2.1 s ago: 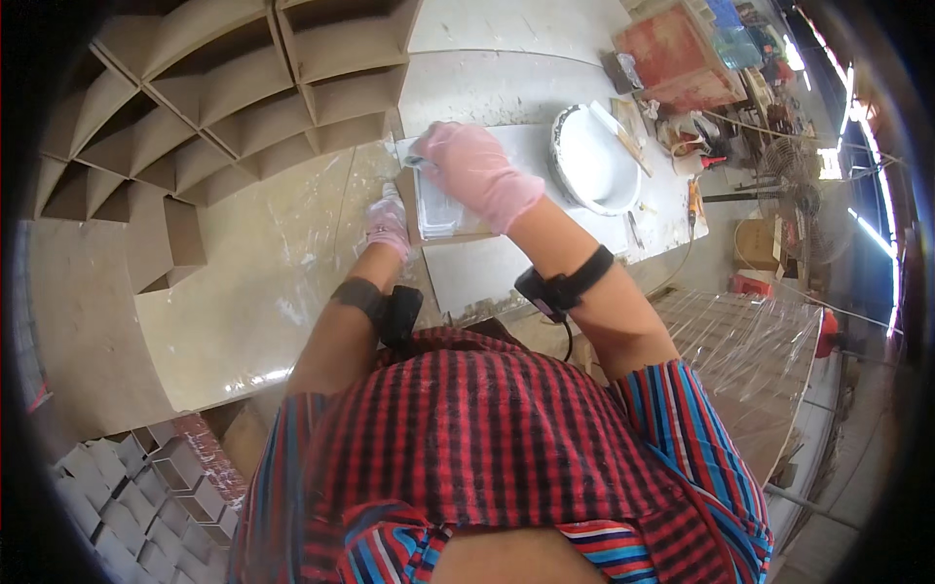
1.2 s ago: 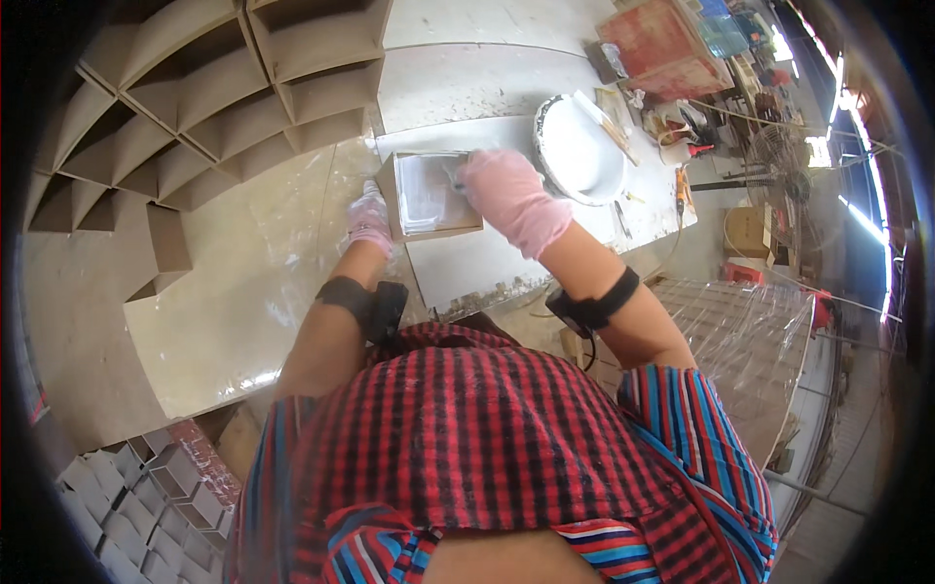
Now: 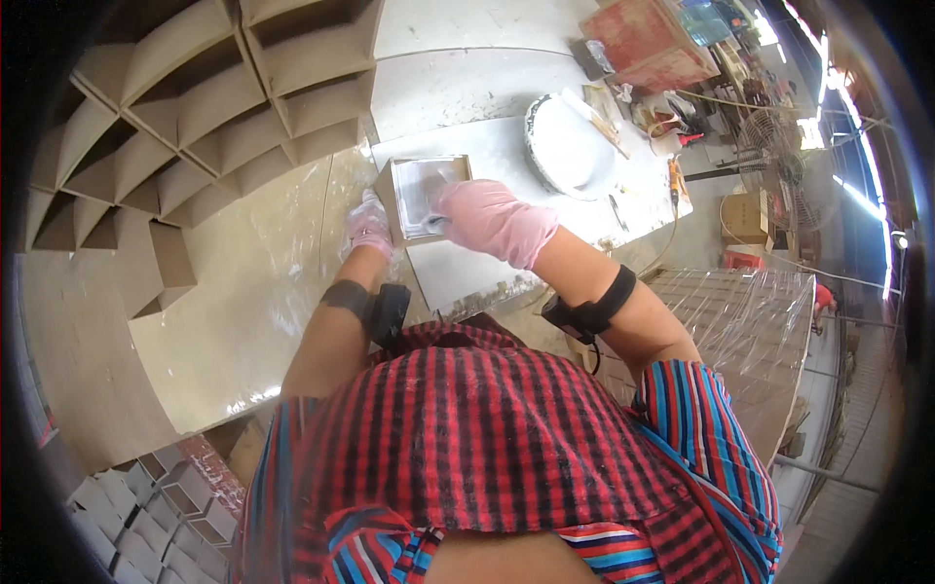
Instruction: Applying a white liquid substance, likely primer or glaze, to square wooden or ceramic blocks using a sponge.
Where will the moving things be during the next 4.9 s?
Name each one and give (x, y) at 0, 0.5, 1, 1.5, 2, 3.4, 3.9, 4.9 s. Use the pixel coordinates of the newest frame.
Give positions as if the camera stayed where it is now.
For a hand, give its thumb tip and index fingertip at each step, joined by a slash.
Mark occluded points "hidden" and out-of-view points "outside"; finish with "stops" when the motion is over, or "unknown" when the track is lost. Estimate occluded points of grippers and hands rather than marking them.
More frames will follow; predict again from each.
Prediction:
green sponge: (437, 223) (470, 148) (473, 166) (488, 238) (473, 222) (459, 261) (463, 257) (471, 250)
left hand: (364, 190)/(372, 208) (386, 193)/(375, 199) (381, 189)/(374, 204) (375, 190)/(372, 206) (372, 189)/(378, 203) (385, 192)/(370, 198) (382, 205)/(368, 204) (372, 190)/(376, 205)
right hand: (447, 223)/(448, 215) (463, 151)/(466, 144) (475, 165)/(479, 160) (483, 235)/(491, 225) (462, 202)/(473, 191) (471, 256)/(442, 238) (492, 205)/(479, 185) (473, 250)/(462, 224)

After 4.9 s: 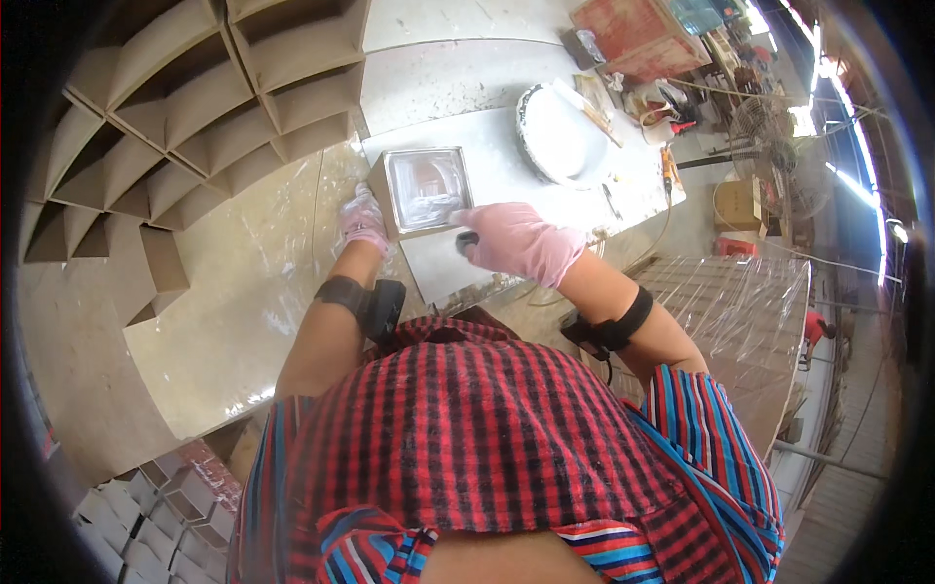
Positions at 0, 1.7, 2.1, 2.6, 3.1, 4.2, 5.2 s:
open square wooden box: (421, 191) (416, 191) (415, 191) (414, 193) (404, 195) (443, 178) (435, 193)
green sponge: (466, 242) (471, 236) (463, 199) (452, 153) (415, 190) (529, 167) (483, 160)
left hand: (364, 185)/(368, 199) (363, 195)/(358, 199) (361, 197)/(358, 194) (366, 199)/(359, 190) (367, 188)/(372, 195) (455, 179)/(435, 169) (456, 239)/(447, 237)
right hand: (468, 242)/(456, 216) (483, 218)/(459, 175) (482, 221)/(444, 191) (444, 146)/(443, 122) (417, 188)/(401, 165) (537, 144)/(528, 134) (488, 170)/(484, 164)

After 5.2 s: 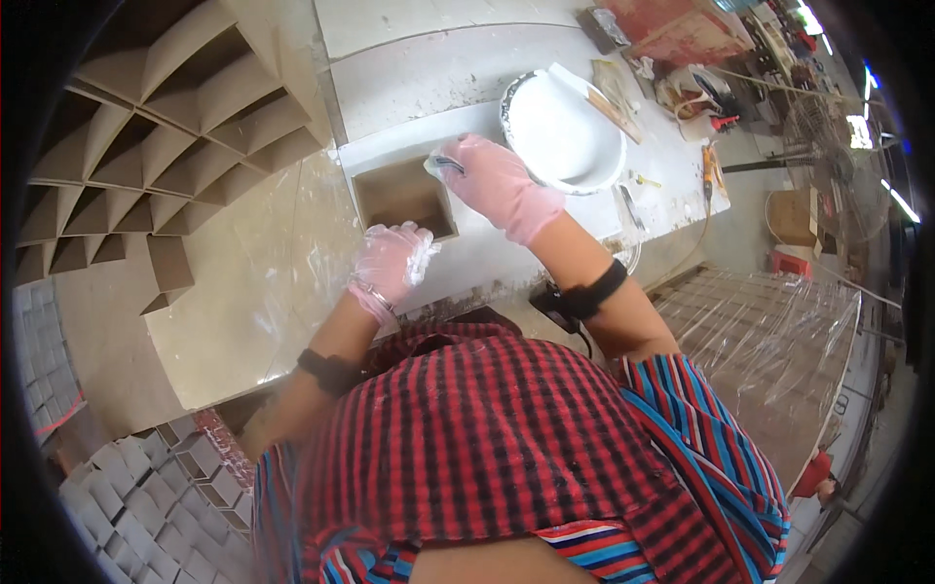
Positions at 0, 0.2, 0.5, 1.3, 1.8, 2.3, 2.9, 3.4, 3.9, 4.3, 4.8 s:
open square wooden box: (403, 201) (406, 197) (403, 204) (408, 203) (403, 205) (422, 190) (412, 204) (414, 203) (408, 203) (410, 203) (386, 207)
green sponge: (440, 166) (461, 241) (441, 218) (442, 230) (431, 210) (378, 257) (383, 170) (359, 160) (404, 158) (543, 124) (555, 130)
left hand: (425, 250)/(417, 248) (426, 247)/(421, 241) (401, 257)/(388, 199) (399, 252)/(383, 191) (402, 255)/(380, 189) (380, 219)/(390, 200) (393, 230)/(363, 192) (380, 203)/(359, 179) (371, 203)/(356, 185) (388, 205)/(377, 174) (409, 222)/(409, 221)
right hand: (442, 179)/(445, 170) (461, 241)/(466, 232) (441, 220)/(444, 205) (435, 230)/(430, 227) (433, 211)/(433, 206) (376, 250)/(378, 236) (381, 176)/(385, 164) (365, 160)/(366, 153) (421, 148)/(415, 142) (546, 125)/(545, 117) (557, 133)/(560, 126)

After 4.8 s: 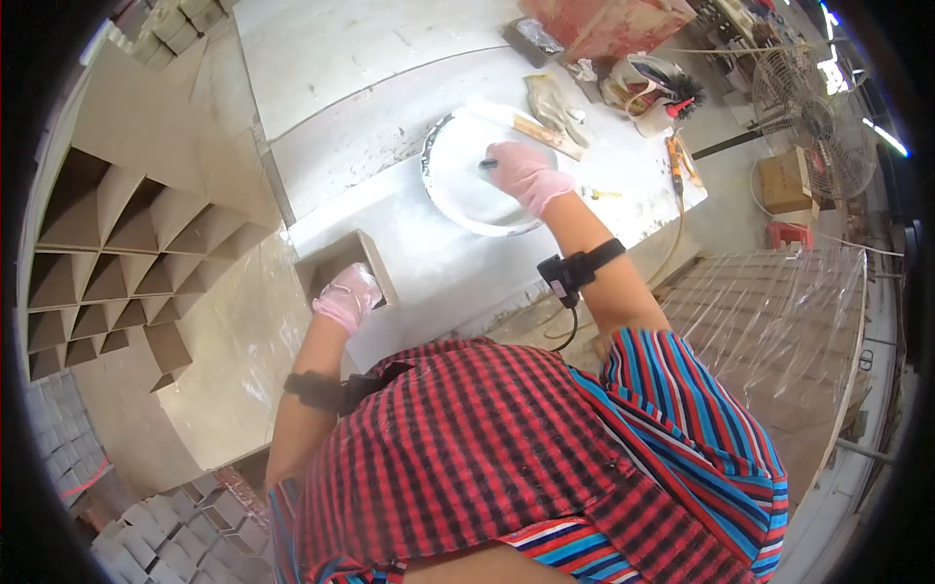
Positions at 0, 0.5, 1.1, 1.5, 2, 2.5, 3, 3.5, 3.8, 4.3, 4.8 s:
open square wooden box: (343, 274) (324, 289) (252, 251) (245, 249) (211, 309) (223, 303) (225, 295) (179, 311) (184, 302) (192, 311) (226, 324)
green sponge: (489, 166) (526, 182) (317, 242) (190, 340) (157, 346) (213, 249) (247, 254) (197, 356) (212, 295) (240, 325) (222, 313)
left hand: (366, 285)/(368, 284) (318, 286)/(325, 272) (272, 240)/(248, 219) (255, 269)/(251, 260) (223, 310)/(206, 271) (192, 310)/(219, 272) (206, 302)/(219, 266) (170, 310)/(168, 275) (211, 279)/(191, 262) (184, 301)/(186, 261) (209, 319)/(222, 275)
right hand: (491, 169)/(495, 160) (534, 147)/(510, 145) (311, 228)/(296, 199) (209, 344)/(192, 322) (164, 345)/(161, 324) (189, 233)/(187, 209) (216, 222)/(210, 192) (208, 341)/(187, 320) (227, 306)/(219, 289) (260, 323)/(240, 310) (251, 336)/(233, 330)

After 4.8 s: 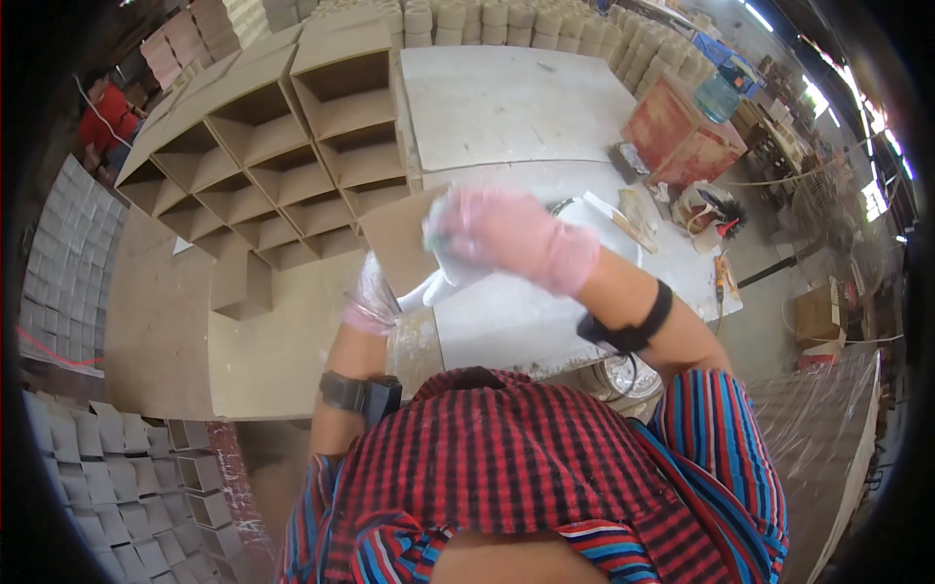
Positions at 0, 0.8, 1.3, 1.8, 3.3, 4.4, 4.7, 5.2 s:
open square wooden box: (418, 245) (439, 248) (443, 264) (435, 264) (388, 241) (387, 239) (383, 236) (381, 222)
green sponge: (437, 228) (398, 304) (385, 205) (418, 164) (450, 260) (507, 246) (502, 249) (423, 227)
left hand: (411, 232)/(431, 213) (423, 247)/(442, 229) (423, 243)/(442, 226) (410, 235)/(433, 219) (347, 214)/(374, 198) (342, 222)/(364, 206) (342, 217)/(366, 196) (355, 213)/(382, 196)
right hand: (451, 253)/(435, 245) (420, 290)/(401, 283) (403, 219)/(390, 207) (424, 185)/(411, 167) (456, 266)/(443, 250) (507, 214)/(503, 204) (500, 229)/(500, 216) (427, 235)/(425, 221)

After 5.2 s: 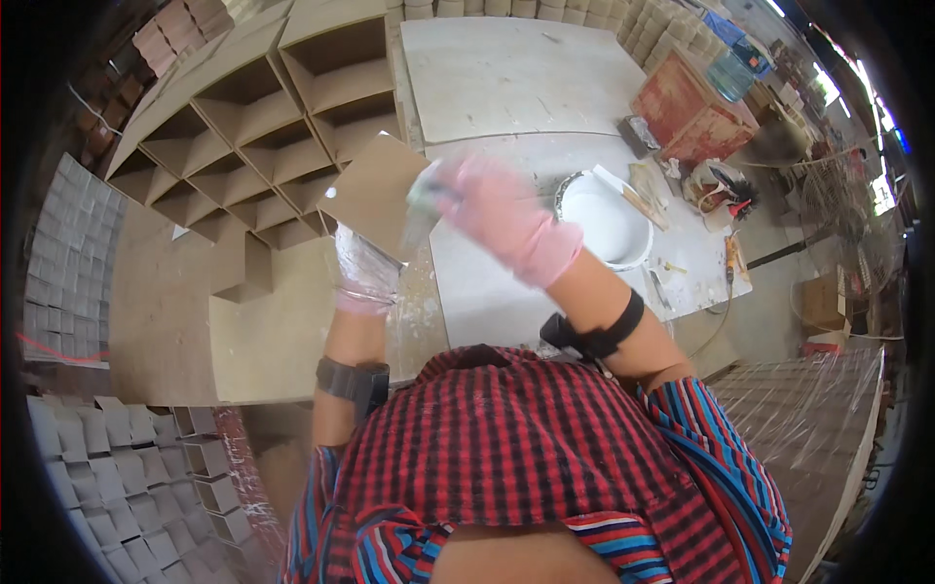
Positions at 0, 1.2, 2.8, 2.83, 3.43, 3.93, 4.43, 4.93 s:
open square wooden box: (380, 197) (416, 217) (438, 236) (439, 233) (442, 239) (409, 225) (402, 226) (418, 234)
green sponge: (424, 201) (443, 175) (394, 206) (393, 187) (420, 154) (400, 289) (413, 239) (432, 182)
left hand: (352, 189)/(381, 170) (370, 192)/(404, 180) (404, 196)/(434, 187) (403, 199)/(433, 191) (397, 203)/(432, 198) (388, 204)/(407, 189) (380, 200)/(413, 189) (358, 203)/(407, 192)
right hand: (429, 210)/(427, 195) (451, 185)/(447, 170) (409, 201)/(403, 187) (410, 190)/(405, 176) (433, 156)/(431, 145) (421, 296)/(402, 284) (419, 248)/(414, 231) (445, 177)/(436, 165)

